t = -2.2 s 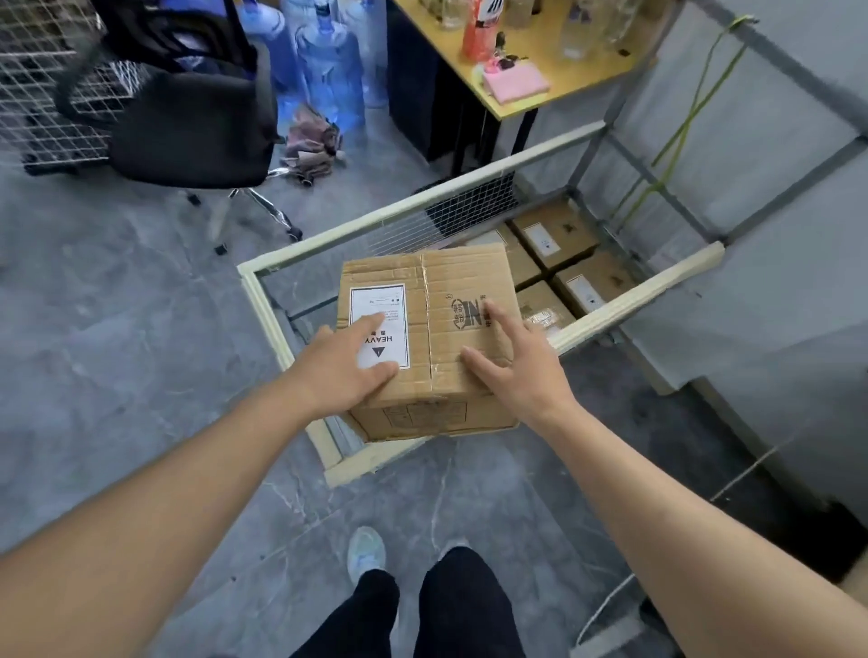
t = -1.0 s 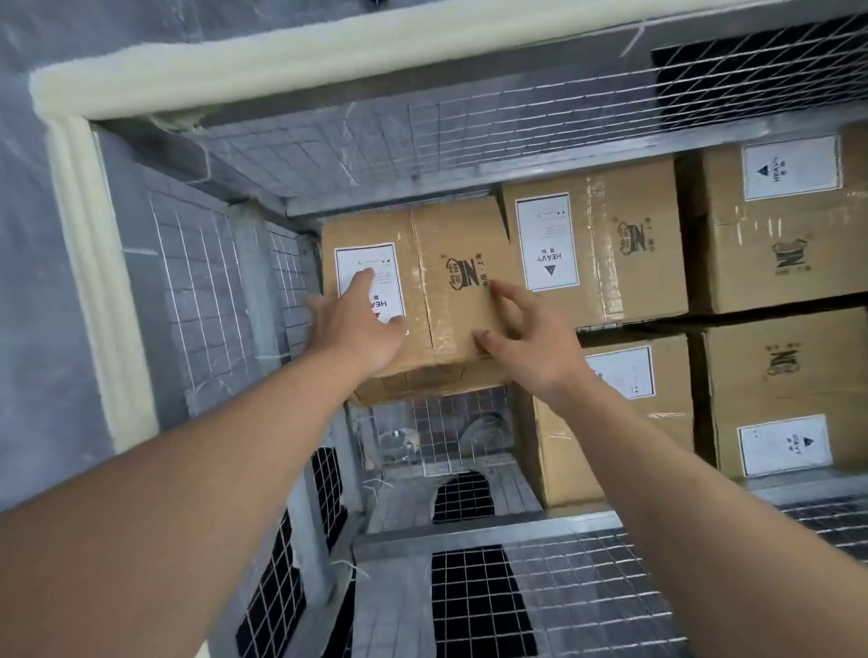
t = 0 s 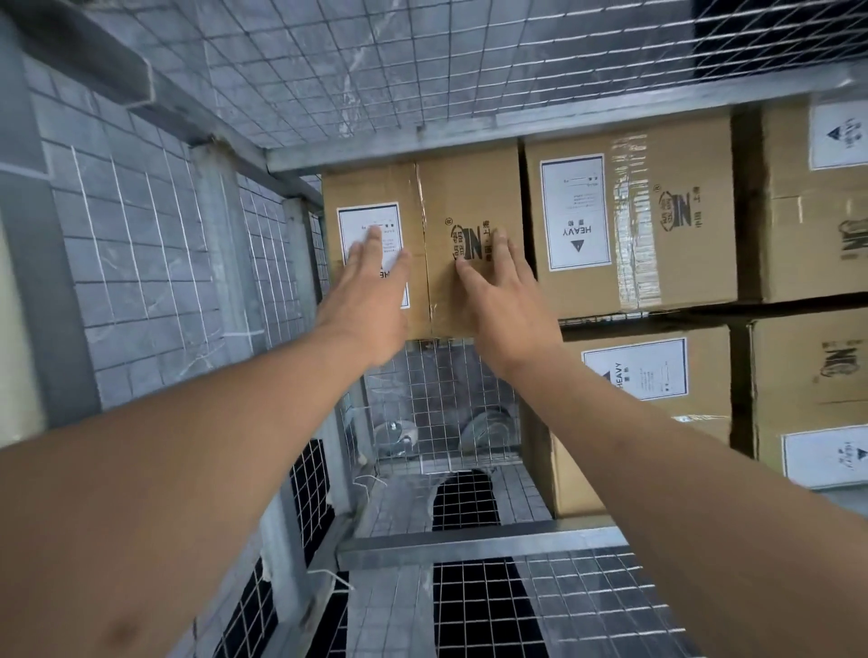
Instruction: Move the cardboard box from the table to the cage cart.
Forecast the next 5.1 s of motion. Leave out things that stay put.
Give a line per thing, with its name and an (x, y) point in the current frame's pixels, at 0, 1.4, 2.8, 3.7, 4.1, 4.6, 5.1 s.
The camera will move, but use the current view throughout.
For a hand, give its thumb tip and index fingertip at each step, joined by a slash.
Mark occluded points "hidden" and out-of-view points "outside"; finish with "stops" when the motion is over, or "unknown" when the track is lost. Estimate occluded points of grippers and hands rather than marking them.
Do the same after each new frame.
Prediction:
cardboard box with HEAVY label: (425, 248) (407, 249) stops

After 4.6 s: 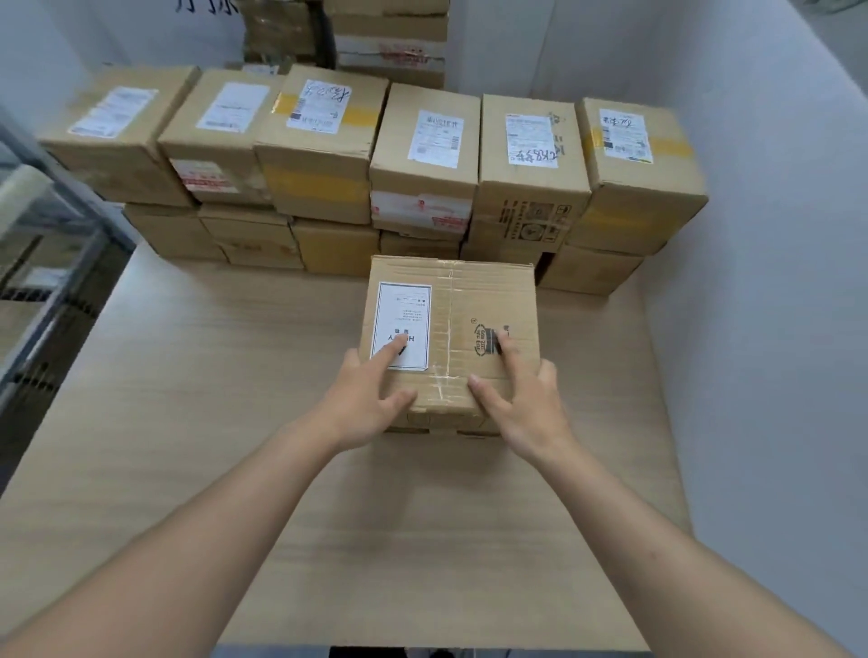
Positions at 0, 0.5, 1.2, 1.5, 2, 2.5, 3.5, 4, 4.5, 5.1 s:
cardboard box with HEAVY label: (450, 342) (303, 353) outside outside outside outside outside outside outside outside
left hand: (413, 386)/(403, 333) (271, 418)/(232, 334) outside outside outside outside outside outside outside outside
right hand: (473, 376)/(505, 327) (356, 385)/(395, 296) outside outside outside outside outside outside outside outside

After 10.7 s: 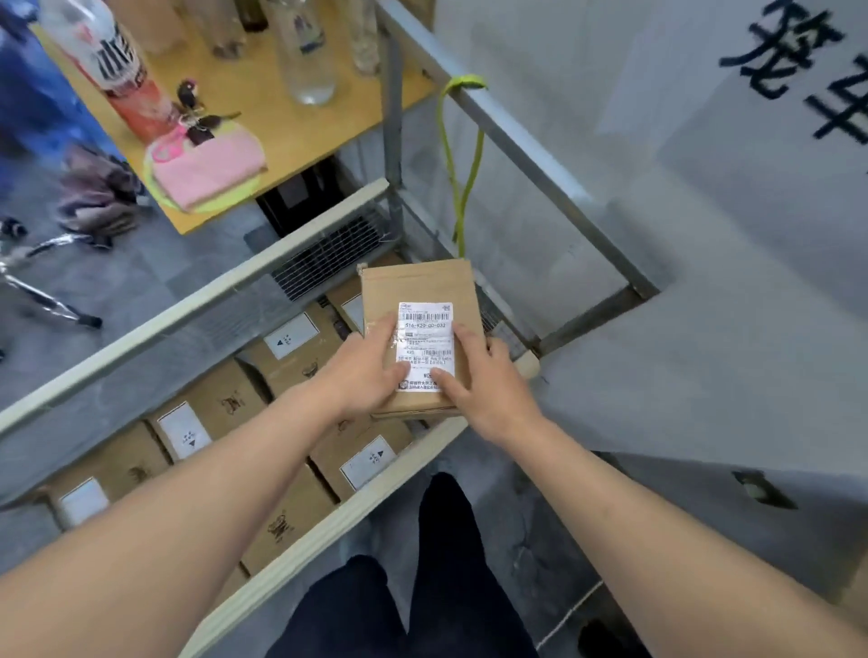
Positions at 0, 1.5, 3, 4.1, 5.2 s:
small cardboard box with printed shipping label: (422, 334) (395, 280) hidden hidden hidden
left hand: (409, 362)/(400, 305) (398, 307)/(389, 285) outside outside outside
right hand: (433, 367)/(457, 321) (413, 303)/(407, 281) outside outside outside

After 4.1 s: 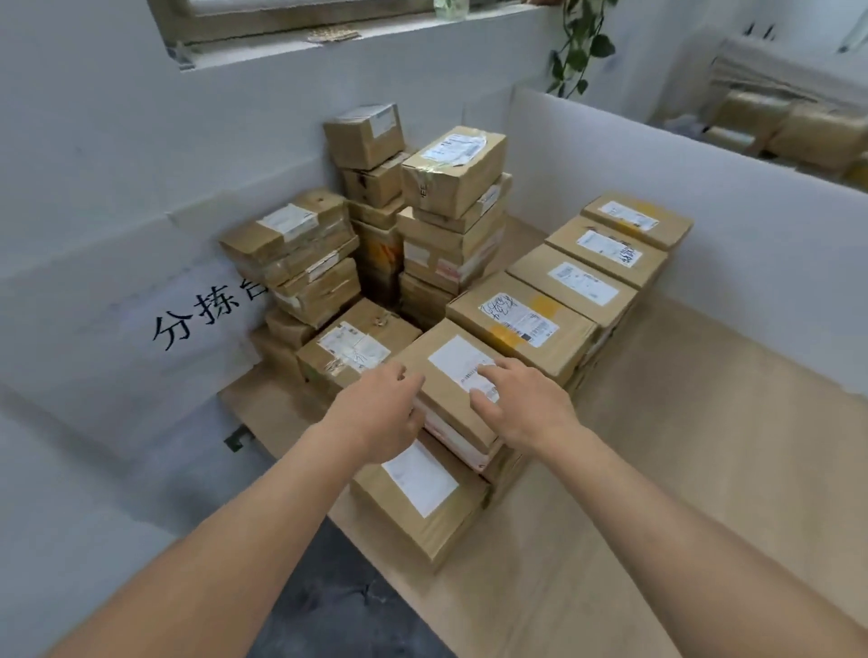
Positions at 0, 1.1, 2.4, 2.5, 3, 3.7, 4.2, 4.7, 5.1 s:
small cardboard box with white label and red-white tape: (454, 380) (442, 400) outside outside outside outside outside outside outside
left hand: (424, 404)/(420, 381) (443, 435)/(414, 379) outside outside outside outside outside outside outside
right hand: (471, 386)/(478, 365) (462, 419)/(470, 373) outside outside outside outside outside outside outside

